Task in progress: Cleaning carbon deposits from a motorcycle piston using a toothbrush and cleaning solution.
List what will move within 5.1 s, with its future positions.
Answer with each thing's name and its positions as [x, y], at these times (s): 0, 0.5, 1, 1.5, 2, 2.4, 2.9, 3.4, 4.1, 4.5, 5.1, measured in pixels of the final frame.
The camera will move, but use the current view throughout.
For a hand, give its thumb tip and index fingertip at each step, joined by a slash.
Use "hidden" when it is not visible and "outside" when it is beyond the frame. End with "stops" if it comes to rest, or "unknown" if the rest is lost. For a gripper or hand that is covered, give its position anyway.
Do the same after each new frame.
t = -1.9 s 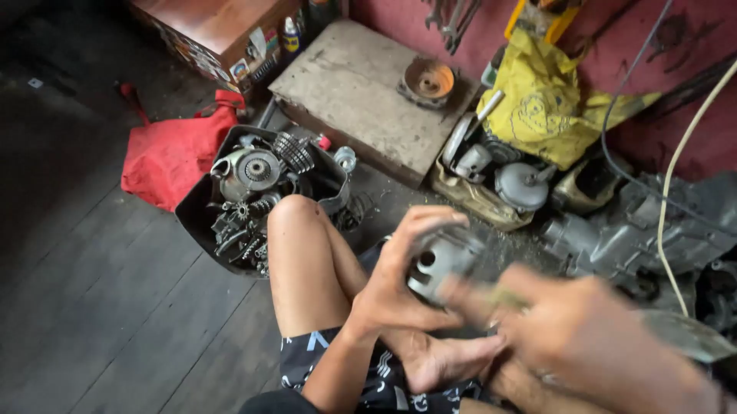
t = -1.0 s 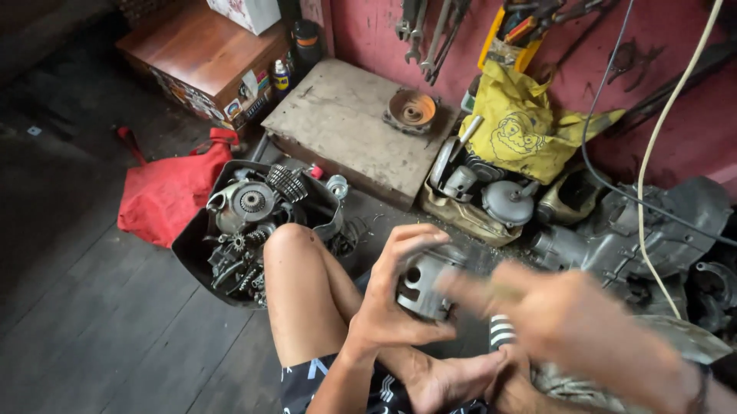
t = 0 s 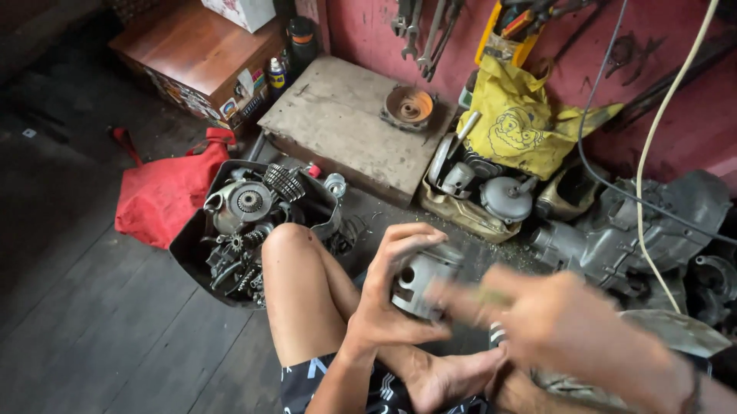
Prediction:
silver motorcycle piston: [425, 283] [432, 281] [431, 282] [436, 279] [433, 278] [428, 276] [429, 276] [432, 278] [435, 283] [440, 284] [442, 287]
green and white toothbrush: [493, 298] [483, 315] [482, 313] [482, 314] [488, 309] [516, 272] [523, 269] [521, 275] [504, 288] [492, 313] [498, 303]
left hand: [456, 332]/[436, 239] [453, 319]/[442, 239] [454, 328]/[439, 241] [450, 327]/[450, 240] [457, 323]/[445, 235] [455, 312]/[442, 230] [454, 313]/[439, 231] [456, 316]/[443, 232] [463, 333]/[448, 237] [462, 332]/[452, 241] [466, 339]/[453, 242]
right hand: [495, 322]/[428, 288] [492, 347]/[422, 311] [484, 365]/[419, 311] [477, 362]/[418, 315] [482, 354]/[421, 304] [521, 293]/[455, 256] [517, 305]/[461, 252] [515, 306]/[457, 257] [507, 326]/[442, 275] [483, 367]/[432, 312] [500, 354]/[438, 303]

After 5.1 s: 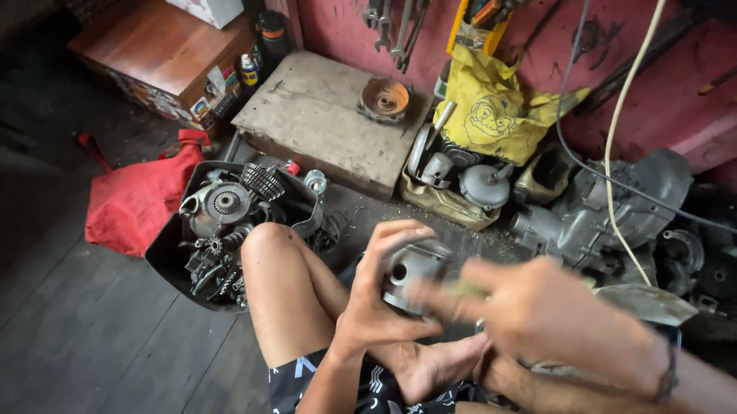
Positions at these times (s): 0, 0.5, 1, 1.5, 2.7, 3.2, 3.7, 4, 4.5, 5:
silver motorcycle piston: [417, 277] [415, 278] [413, 276] [414, 276] [411, 270] [401, 273] [411, 276] [412, 274] [402, 271] [400, 272]
green and white toothbrush: [472, 290] [467, 304] [468, 306] [468, 305] [472, 307] [487, 270] [475, 273] [490, 262] [494, 263] [489, 271]
left hand: [443, 327]/[426, 233] [441, 324]/[420, 237] [439, 320]/[419, 232] [437, 317]/[419, 235] [435, 307]/[415, 225] [431, 304]/[402, 223] [435, 320]/[416, 231] [438, 316]/[417, 228] [429, 309]/[400, 220] [425, 309]/[397, 222]
right hand: [477, 339]/[414, 293] [465, 351]/[404, 311] [468, 349]/[404, 304] [465, 358]/[405, 307] [472, 350]/[409, 314] [482, 300]/[426, 258] [470, 304]/[416, 260] [482, 302]/[430, 244] [486, 298]/[433, 244] [483, 299]/[431, 255]

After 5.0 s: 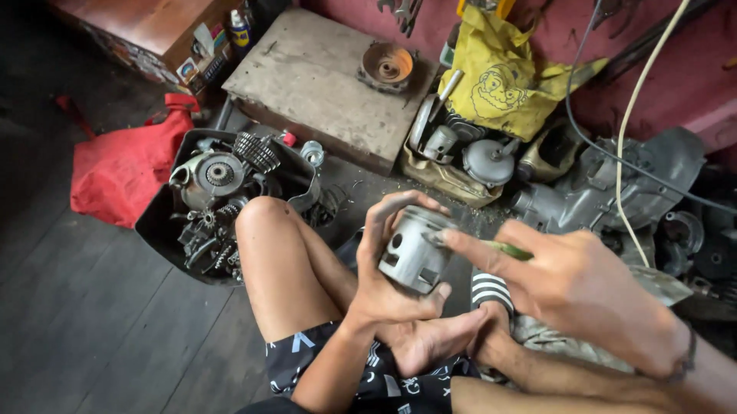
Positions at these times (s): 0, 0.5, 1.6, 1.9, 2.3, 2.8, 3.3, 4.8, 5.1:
silver motorcycle piston: [417, 250] [413, 236] [418, 233] [417, 230] [424, 240] [426, 249] [433, 248] [433, 218] [437, 229]
green and white toothbrush: [514, 251] [511, 250] [480, 264] [499, 241] [489, 272] [502, 261] [512, 251] [500, 236] [510, 246]
left hand: [442, 288]/[415, 196] [437, 272]/[402, 183] [385, 231]/[411, 183] [385, 230]/[408, 184] [404, 251]/[418, 196] [449, 282]/[426, 205] [463, 278]/[431, 198] [401, 194]/[447, 189] [408, 197]/[442, 189]
right hand: [503, 279]/[452, 232] [496, 279]/[449, 224] [475, 282]/[423, 245] [494, 263]/[443, 217] [471, 312]/[429, 258] [490, 284]/[437, 245] [514, 272]/[448, 235] [497, 245]/[463, 213] [506, 271]/[447, 241]

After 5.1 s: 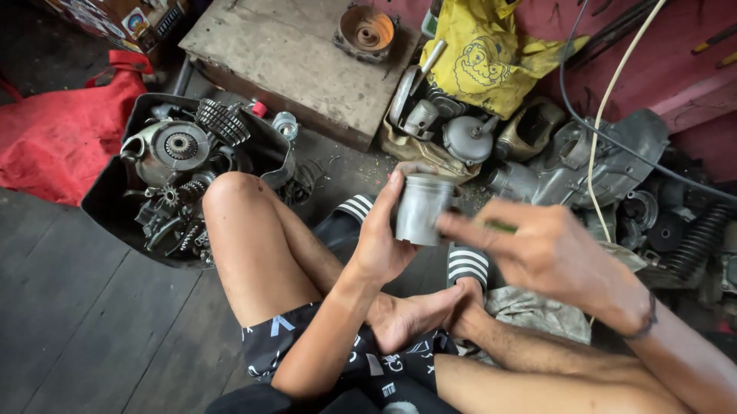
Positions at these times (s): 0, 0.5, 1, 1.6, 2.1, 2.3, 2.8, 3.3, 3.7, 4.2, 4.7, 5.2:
silver motorcycle piston: [425, 209] [435, 217] [445, 221] [442, 220] [445, 220] [446, 219] [447, 218] [444, 208] [455, 215] [458, 219] stops
green and white toothbrush: [502, 227] [498, 243] [500, 252] [515, 238] [511, 243] [520, 232] [512, 243] [546, 203] [524, 215] [527, 217] [524, 214] [517, 218]
left hand: [396, 175]/[431, 168] [409, 184]/[438, 178] [425, 193]/[448, 185] [416, 193]/[444, 177] [398, 202]/[447, 181] [404, 206]/[449, 180] [404, 206]/[452, 178] [465, 249]/[438, 165] [485, 255]/[457, 177] [482, 262]/[459, 186] [482, 266]/[461, 190] [477, 272]/[461, 190]
right hand: [495, 252]/[439, 222] [505, 270]/[437, 241] [509, 276]/[442, 245] [527, 259]/[453, 223] [518, 263]/[449, 237] [529, 256]/[458, 215] [527, 256]/[454, 225] [524, 223]/[517, 201] [485, 242]/[502, 217] [485, 242]/[505, 220] [482, 244]/[502, 222] [480, 244]/[499, 222]

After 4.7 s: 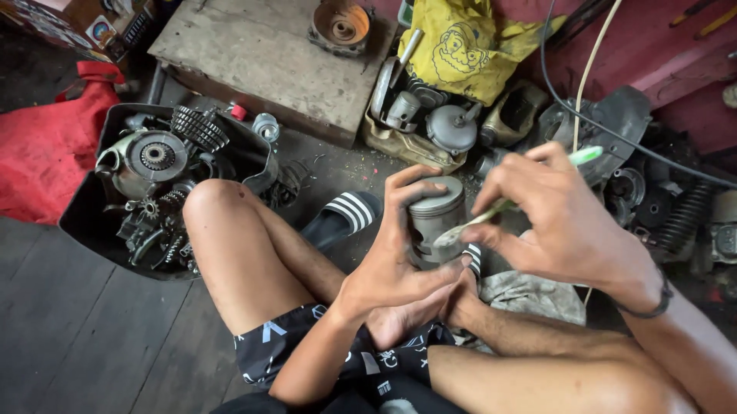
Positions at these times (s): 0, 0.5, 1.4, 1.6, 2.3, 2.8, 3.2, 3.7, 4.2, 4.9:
green and white toothbrush: [503, 206] [497, 211] [511, 202] [514, 198] [491, 220] [485, 224] [513, 213] [519, 204] [514, 217] [508, 211]
right hand: [463, 239]/[483, 215] [461, 239]/[479, 215] [475, 224]/[493, 210] [473, 229]/[489, 208] [463, 240]/[477, 220] [452, 249]/[473, 225] [483, 234]/[497, 213] [478, 230]/[503, 210] [481, 239]/[498, 219] [479, 231]/[496, 212]

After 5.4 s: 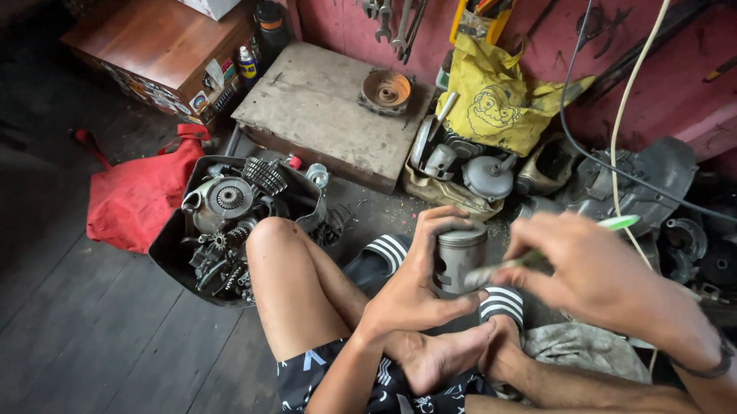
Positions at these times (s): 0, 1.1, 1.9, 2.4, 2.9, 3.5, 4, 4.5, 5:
silver motorcycle piston: [459, 258] [460, 263] [466, 269] [466, 266] [462, 268] [463, 268] [461, 268] [460, 268] [456, 273]
green and white toothbrush: [531, 258] [539, 248] [535, 270] [534, 274] [531, 280] [515, 292] [511, 293] [520, 288] [507, 293]
left hand: [480, 298]/[469, 223] [474, 301]/[468, 224] [484, 307]/[472, 225] [489, 306]/[475, 223] [480, 305]/[470, 223] [477, 314]/[469, 223] [473, 318]/[467, 224] stops
right hand: [503, 278]/[518, 262] [499, 269]/[522, 252] [507, 289]/[521, 273] [497, 291]/[517, 276] [502, 291]/[501, 285] [495, 308]/[487, 299] [491, 308]/[480, 293] [497, 299]/[493, 291] [494, 309]/[493, 301]

